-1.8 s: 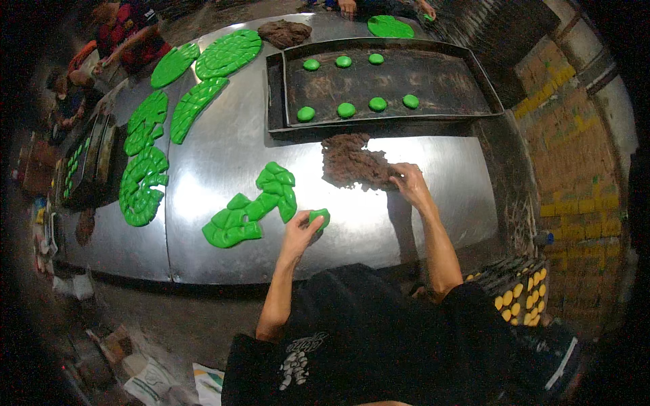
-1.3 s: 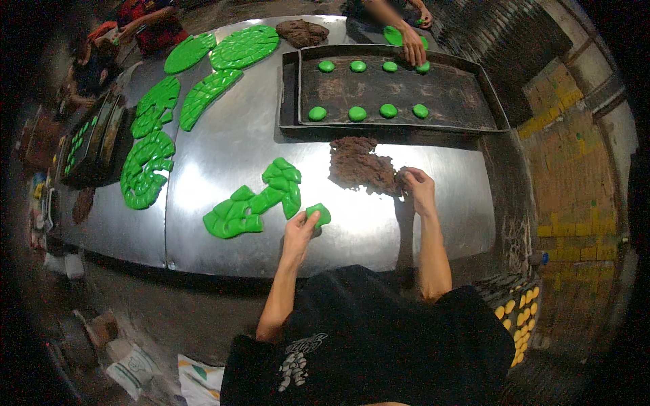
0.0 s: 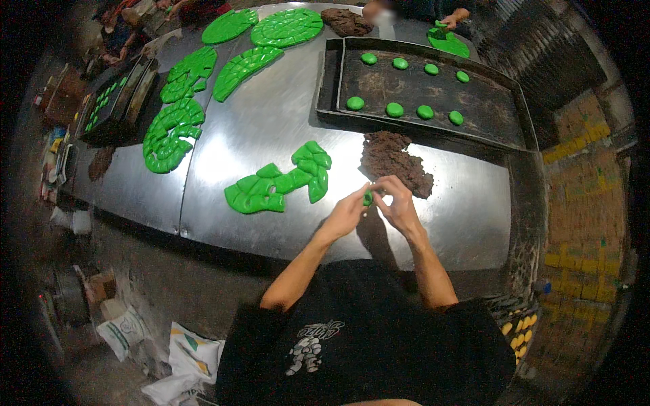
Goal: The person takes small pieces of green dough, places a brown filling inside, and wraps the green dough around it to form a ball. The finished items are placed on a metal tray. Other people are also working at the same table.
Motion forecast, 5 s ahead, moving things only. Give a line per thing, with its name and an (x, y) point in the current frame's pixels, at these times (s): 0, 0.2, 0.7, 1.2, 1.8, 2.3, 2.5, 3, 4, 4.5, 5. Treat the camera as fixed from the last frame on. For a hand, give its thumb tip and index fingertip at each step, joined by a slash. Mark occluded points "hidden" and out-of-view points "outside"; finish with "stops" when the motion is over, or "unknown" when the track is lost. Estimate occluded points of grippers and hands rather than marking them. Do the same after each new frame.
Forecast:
green dough piece: (367, 198) (354, 196) (342, 202) (359, 217) (360, 222) (488, 121) (476, 124) (482, 124) stops
green dough piece: (317, 190) (317, 190) (317, 190) (312, 193) (311, 208) (303, 236) (306, 228) (354, 210) (375, 200) (364, 195) (368, 202)
left hand: (363, 198)/(367, 182) (350, 195)/(357, 185) (336, 194)/(341, 192) (316, 189)/(308, 187) (313, 210)/(303, 198) (298, 242)/(297, 235) (303, 229)/(300, 220) (355, 212)/(352, 200) (370, 195)/(372, 196) (362, 192)/(369, 187) (359, 198)/(367, 188)
right hand: (376, 195)/(373, 184) (363, 202)/(361, 189) (349, 204)/(350, 195) (364, 199)/(369, 195) (362, 225)/(361, 214) (483, 122)/(488, 118) (471, 123)/(474, 117) (364, 212)/(365, 201) (383, 197)/(382, 184) (369, 208)/(371, 183) (377, 201)/(373, 190)

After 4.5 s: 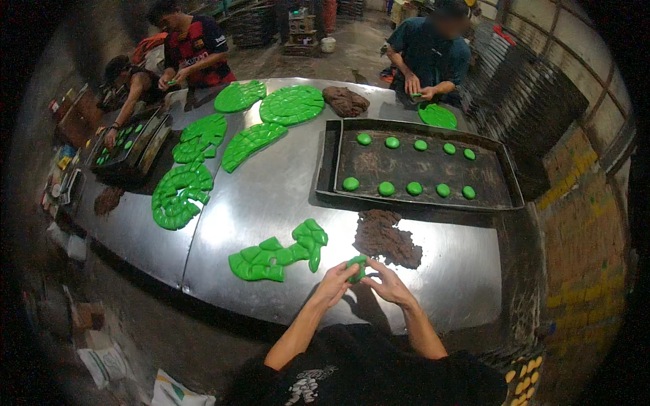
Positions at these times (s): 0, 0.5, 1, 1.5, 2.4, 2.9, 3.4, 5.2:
green dough piece: (356, 268) (360, 274) (340, 266) (337, 269) (337, 268) (342, 287) hidden (496, 198)
green dough piece: (284, 256) (284, 256) (284, 256) (284, 256) (284, 256) (284, 256) (285, 252) (364, 304)
left hand: (355, 265)/(361, 261) (352, 271)/(359, 262) (333, 265)/(338, 260) (338, 266)/(337, 260) (332, 268)/(337, 261) (288, 275)/(290, 271) (301, 255)/(294, 244) (363, 309)/(362, 297)
right hand: (361, 279)/(363, 257) (368, 274)/(364, 264) (349, 271)/(347, 264) (345, 273)/(345, 266) (341, 273)/(340, 264) (345, 278)/(352, 272) (336, 277)/(339, 268) (371, 307)/(369, 298)

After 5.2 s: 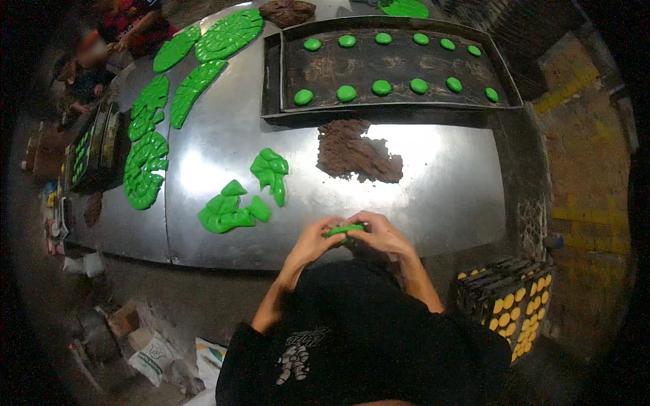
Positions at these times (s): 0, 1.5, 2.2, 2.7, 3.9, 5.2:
green dough piece: (344, 229) (336, 184) (297, 224) (291, 214) hidden (306, 65)
green dough piece: (259, 209) (259, 209) (259, 209) (259, 209) (263, 204) (277, 204)
left hand: (343, 236)/(342, 221) (332, 183)/(338, 177) (298, 222)/(311, 210) (274, 214)/(289, 206) (274, 206)/(266, 200) (280, 212)/(271, 198)
right hand: (351, 233)/(348, 222) (349, 199)/(351, 176) (304, 239)/(293, 220) (287, 221)/(282, 212) (307, 188)/(316, 179) (287, 204)/(286, 190)

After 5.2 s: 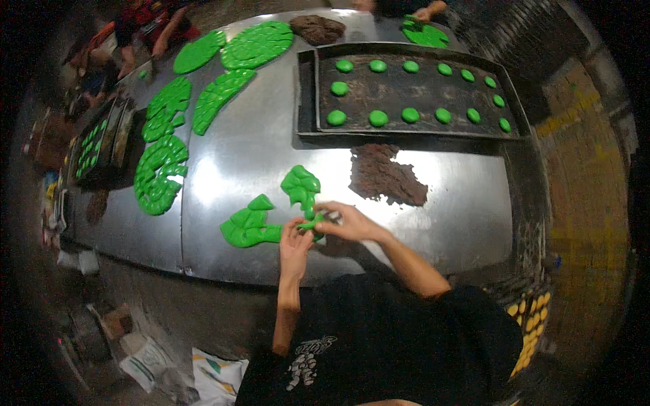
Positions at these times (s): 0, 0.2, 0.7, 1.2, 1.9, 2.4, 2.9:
green dough piece: (311, 224) (342, 240) (333, 234) (353, 213) (353, 206) (342, 218) (339, 218)
pinch of brown filling: hidden hidden (407, 184) (399, 194) hidden hidden hidden
left hand: (311, 232)/(301, 218) (341, 239)/(341, 229) (333, 234)/(333, 229) (348, 207)/(354, 206) (354, 213)/(351, 199) (335, 217)/(345, 205) (330, 221)/(333, 214)
right hand: (320, 225)/(319, 211) (357, 237)/(356, 226) (411, 190)/(409, 179) (400, 198)/(399, 186) (362, 216)/(358, 202) (346, 226)/(344, 212) (340, 218)/(341, 214)

